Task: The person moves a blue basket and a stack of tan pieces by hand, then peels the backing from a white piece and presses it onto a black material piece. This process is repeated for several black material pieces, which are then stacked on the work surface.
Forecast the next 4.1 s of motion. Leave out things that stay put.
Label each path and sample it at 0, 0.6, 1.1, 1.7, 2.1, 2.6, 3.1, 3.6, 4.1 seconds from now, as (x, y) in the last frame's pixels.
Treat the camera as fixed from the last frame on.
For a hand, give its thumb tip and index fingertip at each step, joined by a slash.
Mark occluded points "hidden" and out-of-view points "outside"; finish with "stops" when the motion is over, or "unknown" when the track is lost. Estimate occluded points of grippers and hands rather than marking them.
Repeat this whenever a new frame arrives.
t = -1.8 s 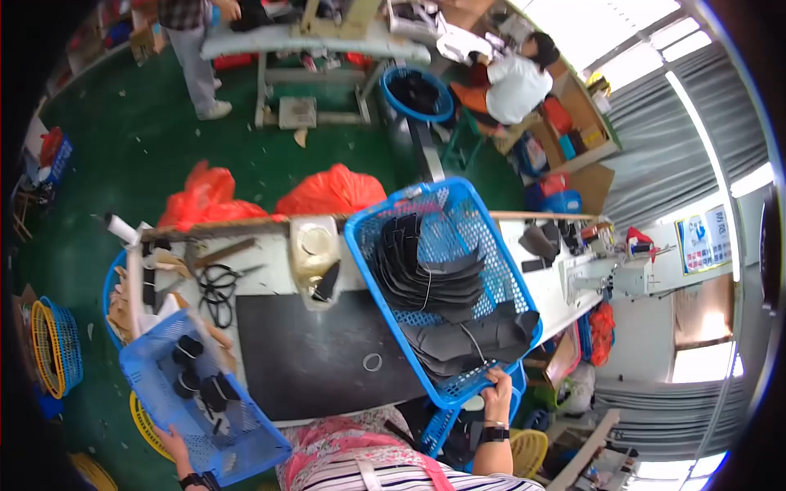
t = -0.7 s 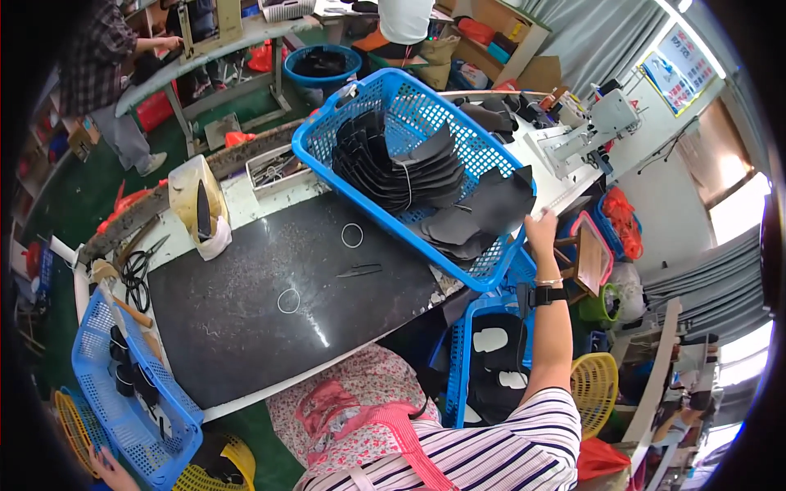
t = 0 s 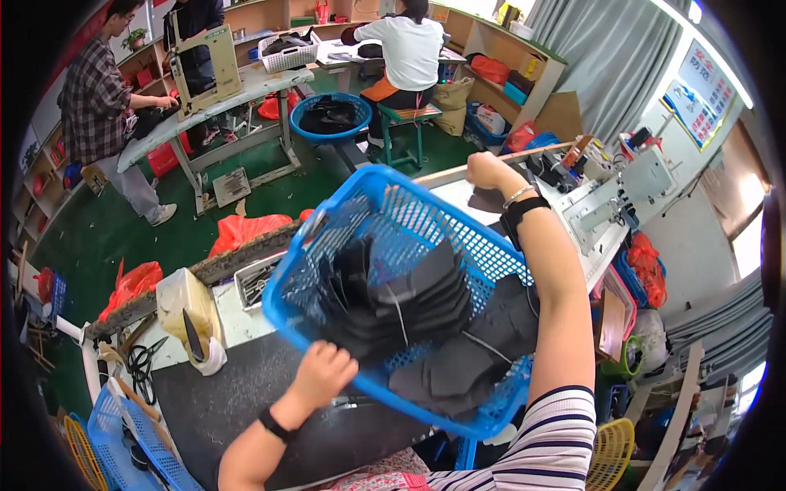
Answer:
large blue basket with curved black pieces: (405, 301) (375, 312) (385, 307) (394, 309) stops
stack of tan pieces: hidden hidden (438, 136) (426, 296) (409, 395) (362, 458) (325, 436) stops
single tan-backed white piece: hidden hidden hidden hidden hidden (220, 199) (285, 394) (280, 391) (286, 412)
left hand: (346, 374)/(345, 370) (343, 404)/(342, 411) (360, 399)/(360, 403) (290, 250)/(293, 243) (376, 216)/(389, 203) (198, 216)/(199, 223) (252, 421)/(253, 414) (272, 422)/(266, 409) (305, 444)/(301, 440)
right hand: (464, 184)/(469, 176) (408, 231)/(399, 215) (472, 167)/(472, 137) (464, 341)/(442, 308) (445, 430)/(443, 392) (395, 474)/(392, 438) (374, 458)/(395, 435) outside outside

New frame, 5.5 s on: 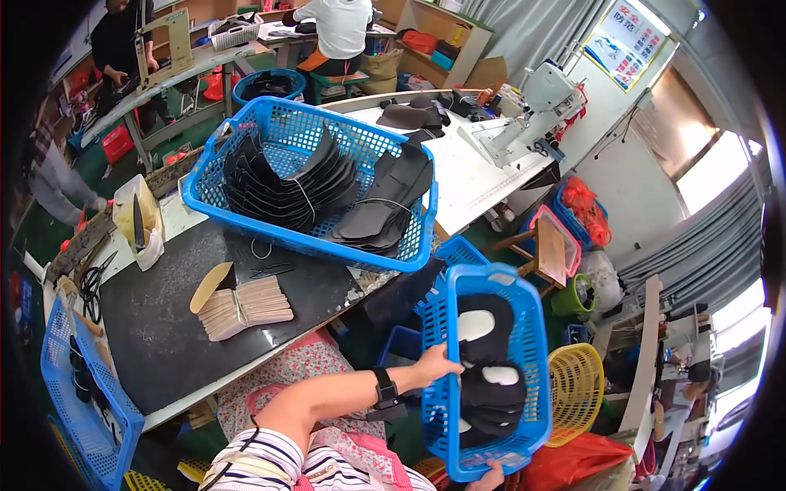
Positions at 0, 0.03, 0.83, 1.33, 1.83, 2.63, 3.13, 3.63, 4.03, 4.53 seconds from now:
blue basket with white-patched black pieces: (488, 368) (495, 365) (503, 193) (469, 151) (443, 142) stops
stack of tan pieces: (246, 308) (246, 308) (246, 308) (246, 308) (237, 312) (150, 312) (150, 309) (144, 308) (125, 316) (111, 309)
single tan-backed white piece: (210, 286) (210, 286) (210, 286) (210, 286) (210, 286) hidden hidden (127, 302) (107, 318) (94, 311)
bundle of dark gray material pieces: (387, 203) (387, 203) (387, 203) (387, 203) (387, 203) (384, 203) (399, 213) (411, 191) (400, 187) (435, 161)
left hand: (460, 372)/(455, 361) (468, 366)/(464, 355) (499, 250)/(484, 237) (332, 367)/(329, 354) (238, 339)/(207, 304) (154, 344)/(123, 327) (159, 348)/(126, 330) (162, 343)/(128, 328) (147, 344)/(116, 340) (133, 335)/(102, 335)
right hand: (493, 457)/(495, 451) (500, 457)/(501, 450) (552, 269)/(555, 268) (516, 219)/(518, 219) (276, 322)/(259, 282) (380, 200)/(398, 197) (401, 202)/(428, 204) (403, 186)/(431, 172) (391, 194)/(416, 178) (431, 153)/(456, 123)

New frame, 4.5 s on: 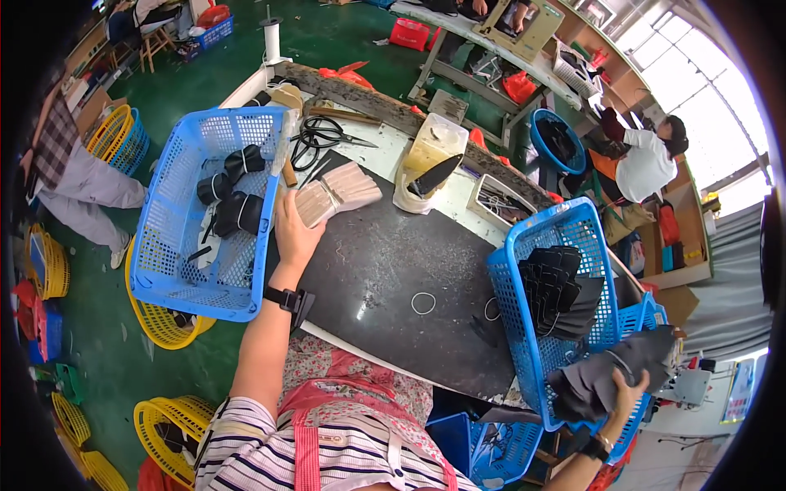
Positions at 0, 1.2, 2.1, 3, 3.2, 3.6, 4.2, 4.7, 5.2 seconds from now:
large blue basket with curved black pieces: (559, 307) (559, 307) (559, 307) (559, 307) (559, 307) (559, 307) (561, 298) (625, 241) (600, 230)
stack of tan pieces: (336, 194) (328, 194) (326, 188) (493, 332) (519, 356) (473, 300) stops
single tan-backed white piece: (316, 172) (294, 175) hidden (488, 285) (534, 309) (448, 291) (455, 292) stops
bundle of dark gray material pieces: (612, 372) (388, 304) (335, 308) (366, 314) (353, 272) (354, 221) (351, 243) stops
white rubber band: (620, 361) (413, 298) hidden (450, 250) stops
left hand: (321, 220)/(294, 188) (360, 352)/(374, 320) (335, 363)/(340, 331) (363, 338)/(370, 319) (356, 292)/(362, 272) (372, 225)/(355, 218) (363, 295)/(366, 307) (392, 351)/(386, 343) (405, 369)/(400, 360)
right hand: (618, 371)/(643, 367) (464, 265)/(479, 278) (316, 206)/(294, 174) (464, 341)/(535, 306) (480, 354)/(562, 341) (441, 328)/(443, 316) (522, 348)/(534, 352) (619, 268)/(629, 284) (581, 222)/(592, 227)

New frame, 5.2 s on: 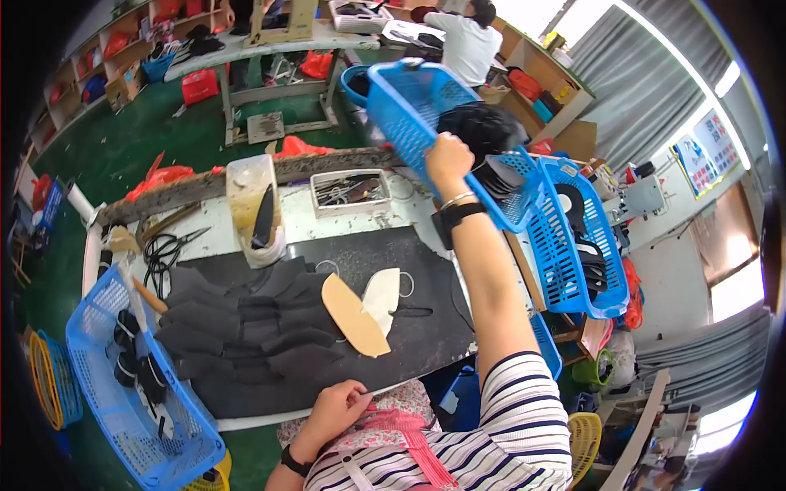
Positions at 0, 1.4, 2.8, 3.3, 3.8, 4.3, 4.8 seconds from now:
large blue basket with curved black pieces: (454, 141) (446, 154) (477, 176) stops
cone-shaped nozzle cap: hidden hidden (296, 166) (258, 181) (261, 221) (261, 204) (276, 157)
left hand: (371, 394)/(362, 389) (448, 178)/(434, 178) (308, 322)/(300, 317) (279, 216)/(264, 202) (290, 278)/(263, 265) (294, 310)/(273, 295) (299, 415)/(289, 388)
right hand: (429, 148)/(443, 146) (499, 248)/(510, 249) (296, 147)/(304, 145) (254, 169)/(258, 164) (250, 226)/(255, 219) (246, 193)/(254, 199) (289, 145)/(289, 145)

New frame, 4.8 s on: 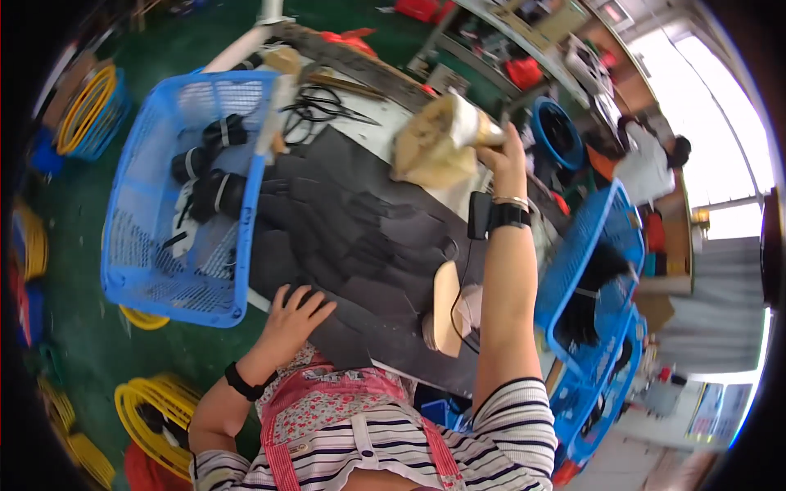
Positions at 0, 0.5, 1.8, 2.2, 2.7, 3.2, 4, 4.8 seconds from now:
stack of tan pieces: (464, 313) (464, 313) (456, 335) (455, 337) (453, 337) (452, 336) (458, 320) (475, 290)
single tan-backed white piece: (446, 307) (441, 303) (476, 372) (476, 372) (476, 372) (476, 372) (460, 362) (480, 356)
small black thread snips: (481, 336) (481, 336) (483, 349) (471, 345) (475, 347) (474, 344) (510, 338) (510, 338)
left hand: (310, 335)/(326, 309) (362, 306)/(366, 273) (428, 368)/(435, 365) (427, 371)/(434, 367) (426, 372)/(433, 368) (429, 368)/(431, 367) (439, 350)/(445, 303) (458, 342)/(470, 320)
right hand: (494, 128)/(491, 127) (435, 334)/(450, 321) (479, 352)/(487, 354) (466, 351)/(476, 359) (471, 351)/(480, 356) (471, 348)/(477, 347) (481, 348)/(498, 338) (481, 361)/(484, 359)

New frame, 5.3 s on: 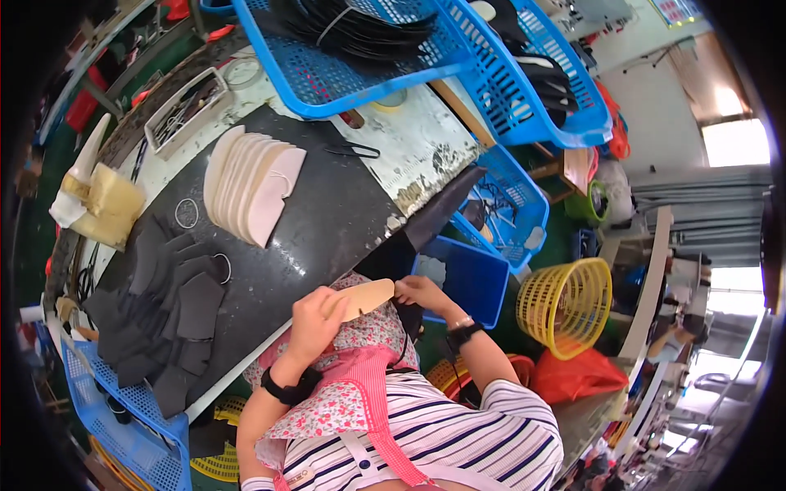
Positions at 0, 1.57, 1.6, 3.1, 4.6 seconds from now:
single tan-backed white piece: (361, 298) (264, 347) (261, 357) (216, 381) (232, 381)
left hand: (344, 301)/(336, 297) (319, 355)/(309, 355) (322, 357)/(310, 356) (281, 375)/(268, 372) (269, 372)/(242, 353)
right hand: (396, 286)/(394, 287) (352, 300)/(366, 301) (342, 309)/(357, 310) (283, 377)/(283, 368) (274, 338)/(271, 327)

